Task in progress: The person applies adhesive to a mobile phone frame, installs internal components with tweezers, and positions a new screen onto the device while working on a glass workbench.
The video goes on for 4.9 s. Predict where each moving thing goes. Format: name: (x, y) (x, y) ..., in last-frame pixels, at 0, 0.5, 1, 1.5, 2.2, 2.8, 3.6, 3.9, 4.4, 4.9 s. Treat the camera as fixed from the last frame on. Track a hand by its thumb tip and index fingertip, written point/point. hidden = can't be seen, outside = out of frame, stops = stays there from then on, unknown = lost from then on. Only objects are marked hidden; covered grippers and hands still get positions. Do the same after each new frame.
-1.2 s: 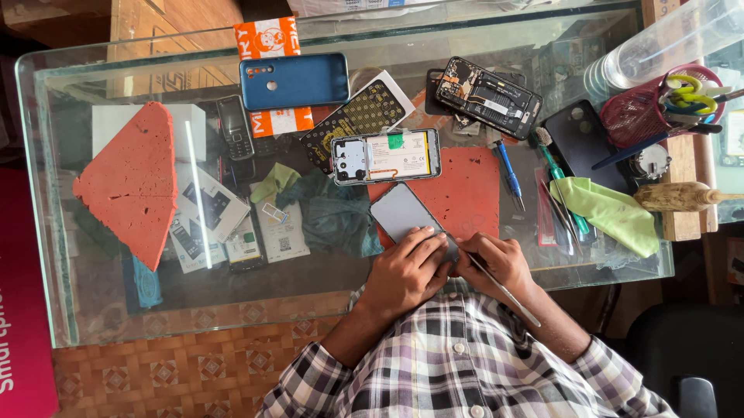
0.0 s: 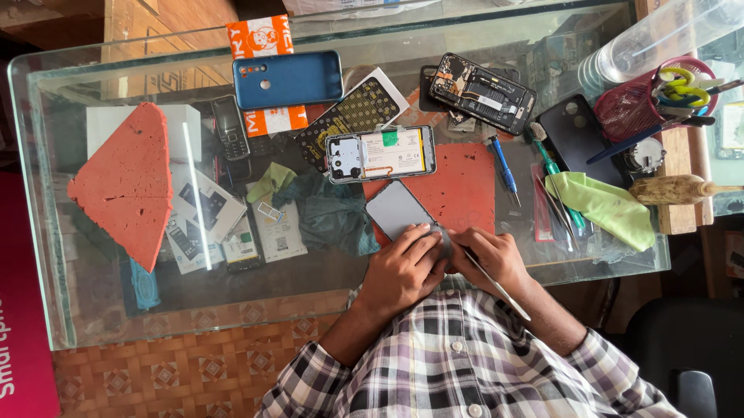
thin metal pry tool: (498, 286) (499, 288) (492, 286) (489, 285) (490, 290) (489, 288) (534, 291) (620, 336) hidden hidden
right hand: (455, 247)/(456, 242) (453, 248)/(455, 242) (452, 247)/(454, 241) (452, 246)/(452, 239) (452, 247)/(454, 243) (451, 245)/(449, 239) (483, 249)/(467, 240) (580, 338)/(561, 343) (552, 230)/(591, 211) (588, 203)/(587, 194)

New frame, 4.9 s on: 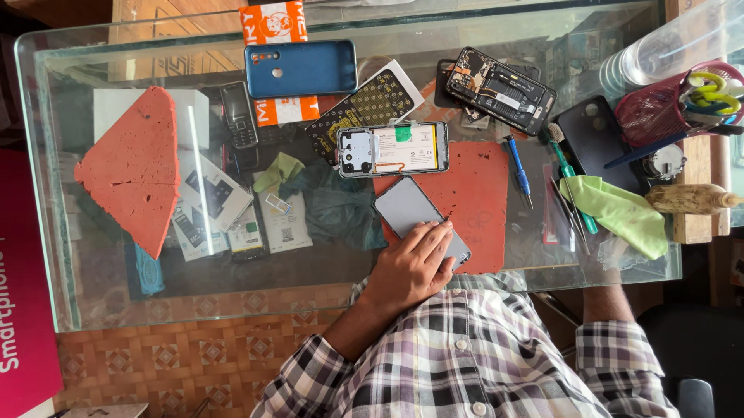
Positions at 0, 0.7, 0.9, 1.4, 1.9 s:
right hand: (602, 207)/(601, 197) (585, 240)/(602, 231) (580, 246)/(603, 232) (571, 240)/(601, 218) (574, 239)/(604, 225)

